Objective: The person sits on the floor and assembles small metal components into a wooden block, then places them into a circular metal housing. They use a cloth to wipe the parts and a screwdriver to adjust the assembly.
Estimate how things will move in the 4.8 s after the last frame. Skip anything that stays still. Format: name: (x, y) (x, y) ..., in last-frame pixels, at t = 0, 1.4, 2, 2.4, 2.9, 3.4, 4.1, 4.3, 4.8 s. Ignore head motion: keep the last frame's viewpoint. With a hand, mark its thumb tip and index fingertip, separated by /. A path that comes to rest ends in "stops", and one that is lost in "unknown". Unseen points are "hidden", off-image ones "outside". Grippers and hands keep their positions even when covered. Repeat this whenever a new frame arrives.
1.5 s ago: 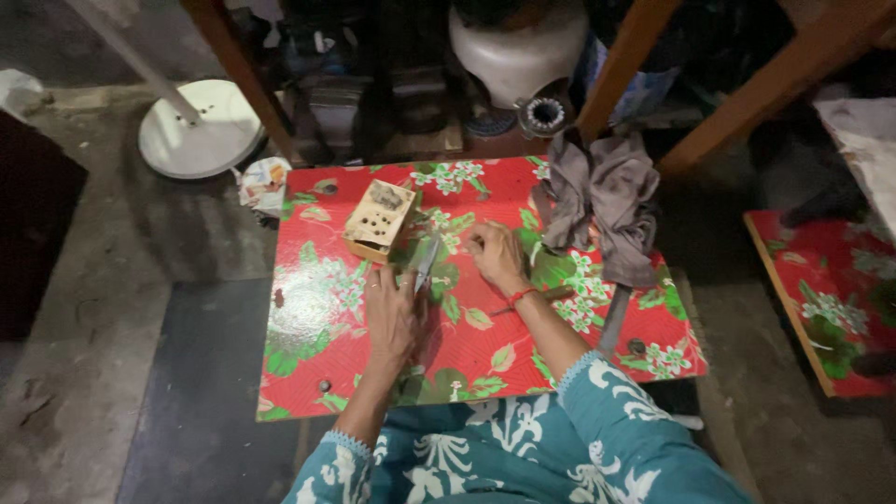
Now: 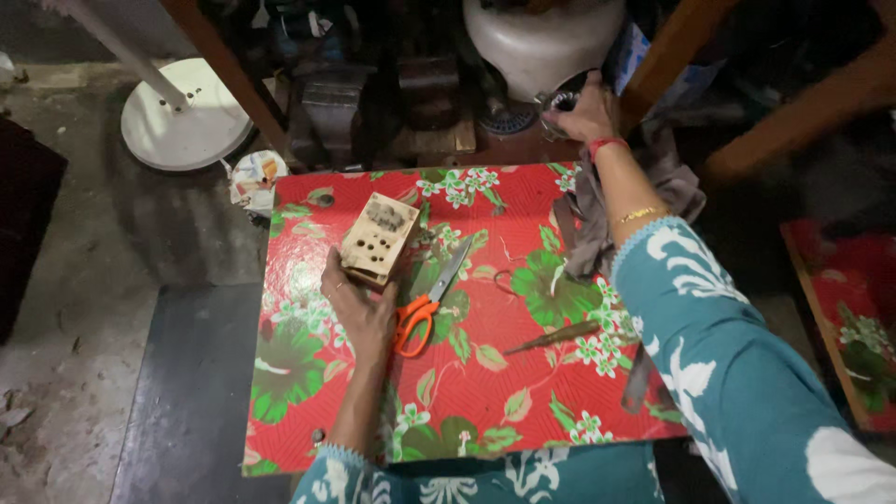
round slotted metal motor housing: (567, 102) (455, 299) (467, 330) (471, 329) (464, 330) (457, 322) (456, 332) (458, 332) (459, 318)
orange-handled scissors: (430, 301) (430, 301) (419, 325) (390, 363) (386, 434) stops
wooden block with holes: (378, 239) (342, 241) (361, 283) stops
left hand: (393, 284)/(331, 251) (369, 275)/(300, 260) (419, 369)/(403, 328) (418, 367)/(398, 336) (424, 326)/(430, 321) (457, 316)/(446, 293) (437, 311)/(442, 289) (429, 311)/(444, 293) (440, 291)/(456, 276)
right hand: (547, 116)/(592, 74) (451, 344)/(462, 246) (508, 327)/(514, 292) (521, 319)/(525, 300) (501, 296)/(502, 297) (485, 317)/(475, 296) (478, 317)/(487, 286) (470, 324)/(471, 306) (479, 302)/(483, 299)

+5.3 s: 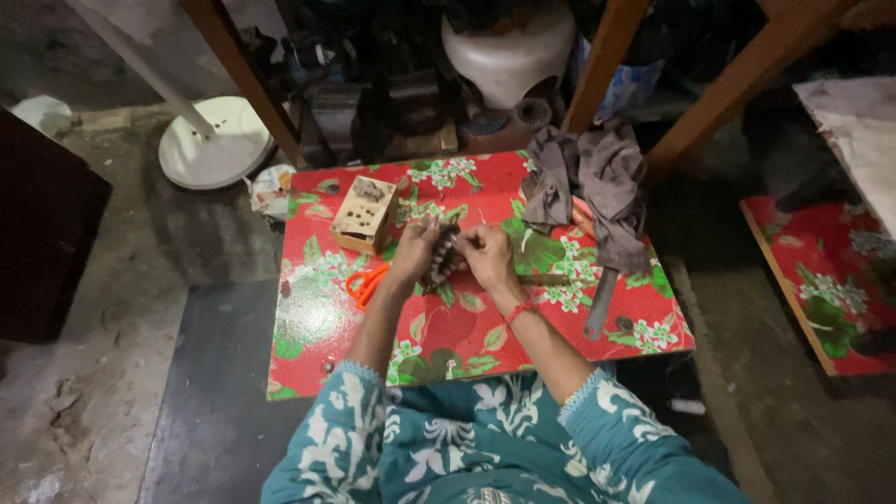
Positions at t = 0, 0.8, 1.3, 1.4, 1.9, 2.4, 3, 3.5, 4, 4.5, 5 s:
round slotted metal motor housing: (442, 253) (448, 247) (445, 245) (445, 243) (448, 234) (443, 235) (454, 267) (452, 268) (456, 262) stops
brown sandpaper strip: hidden hidden hidden hidden (529, 198) (536, 195) (544, 192) (502, 238) (492, 230) (477, 244) (481, 255)
grey-brown cloth: (589, 186) (589, 186) (589, 186) (589, 186) (594, 168) (587, 189) (576, 185) stops
left hand: (436, 220)/(449, 235) (435, 214)/(438, 246) (433, 211)/(433, 241) (434, 206)/(431, 234) (473, 242)/(453, 222) (458, 235)/(447, 222) (424, 249)/(435, 237) (435, 237)/(427, 226) (483, 294)/(434, 228) (478, 289)/(433, 237) (472, 286)/(434, 234)
right hand: (457, 238)/(458, 240) (461, 238)/(470, 232) (463, 232)/(470, 211) (502, 221)/(511, 205) (575, 199)/(574, 200) (545, 204)/(544, 199) (527, 204)/(537, 196) (512, 243)/(516, 235) (485, 229)/(505, 229) (477, 243)/(483, 242) (478, 248)/(490, 250)

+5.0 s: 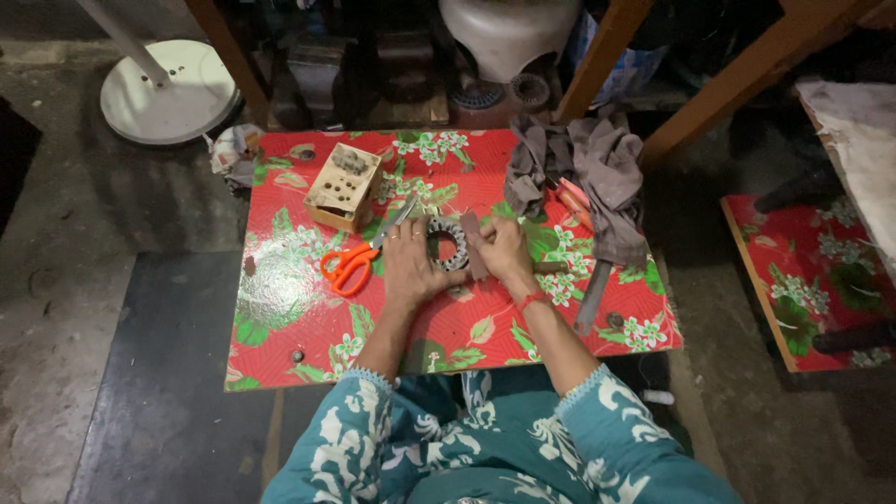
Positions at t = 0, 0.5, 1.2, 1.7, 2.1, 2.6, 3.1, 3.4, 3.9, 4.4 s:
brown sandpaper strip: (473, 244) (472, 242) (473, 244) (472, 237) (473, 244) (468, 234) (465, 225) (477, 253) (482, 234) (474, 237)

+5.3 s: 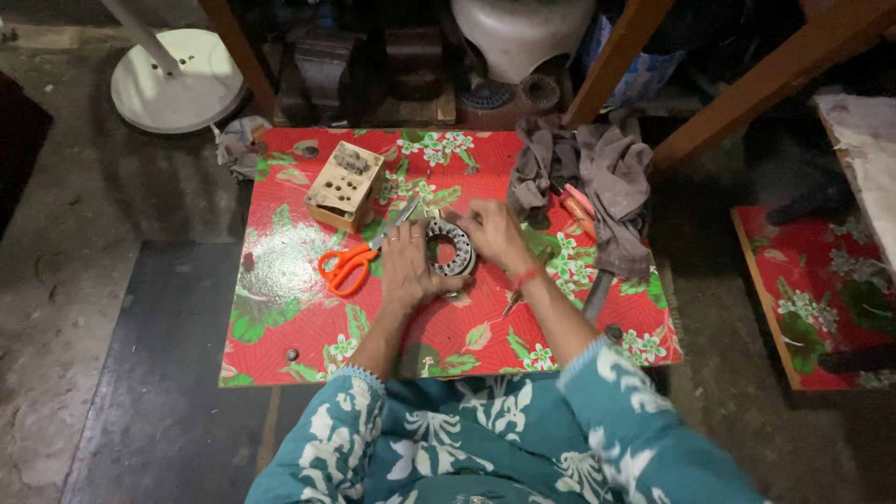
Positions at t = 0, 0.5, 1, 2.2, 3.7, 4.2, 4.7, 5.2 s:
brown sandpaper strip: (458, 221) (437, 215) (475, 242) (432, 216) (469, 228) (445, 212) (465, 218) (478, 229)
left hand: (467, 283)/(425, 223) (465, 284)/(418, 218) (463, 281)/(402, 201) (469, 287)/(404, 203) (462, 310)/(408, 223) (470, 282)/(405, 212) (469, 282)/(413, 214) (467, 279)/(411, 217)
right hand: (456, 220)/(471, 223) (440, 216)/(447, 209) (469, 236)/(482, 247) (440, 217)/(445, 211) (472, 223)/(479, 225) (451, 212)/(462, 205) (468, 219)/(481, 218) (480, 230)/(490, 230)

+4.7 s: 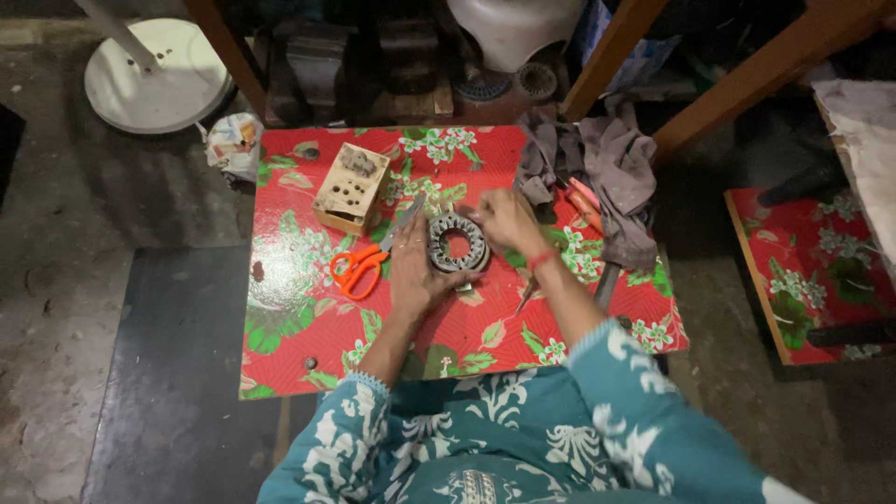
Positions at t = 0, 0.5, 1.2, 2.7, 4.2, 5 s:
brown sandpaper strip: (468, 214) (481, 224) (478, 222) (454, 205) stops
right hand: (471, 215)/(483, 214) (483, 226)/(492, 226) (477, 221)/(487, 221) (461, 206)/(460, 197) stops

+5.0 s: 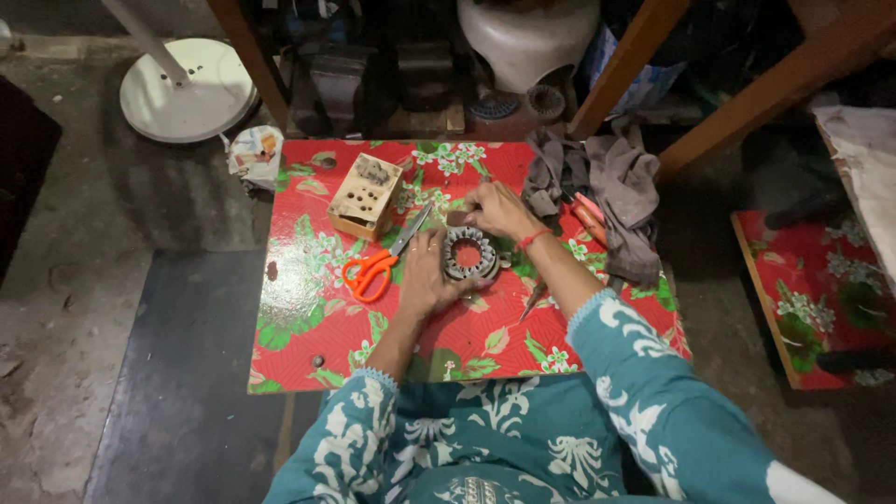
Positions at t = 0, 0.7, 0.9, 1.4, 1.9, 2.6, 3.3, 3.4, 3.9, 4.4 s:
brown sandpaper strip: (461, 218) (461, 221) (483, 230) (462, 221) (477, 230) (475, 229) (479, 226) (491, 244) (480, 230) (478, 226)
left hand: (479, 285)/(440, 230) (478, 286)/(439, 231) (478, 287)/(437, 232) (492, 313)/(429, 270) (484, 292)/(422, 222) (483, 294)/(434, 227) (486, 294)/(436, 231) (486, 293)/(436, 229) (491, 283)/(424, 233) (483, 287)/(424, 212)
right hand: (466, 217)/(475, 210) (468, 219)/(475, 212) (484, 233)/(495, 231) (470, 223)/(476, 214) (482, 234)/(487, 232) (479, 235)/(491, 229) (482, 231)/(495, 228) (492, 248)/(504, 248) (482, 232)/(491, 227) (481, 228)/(493, 229)

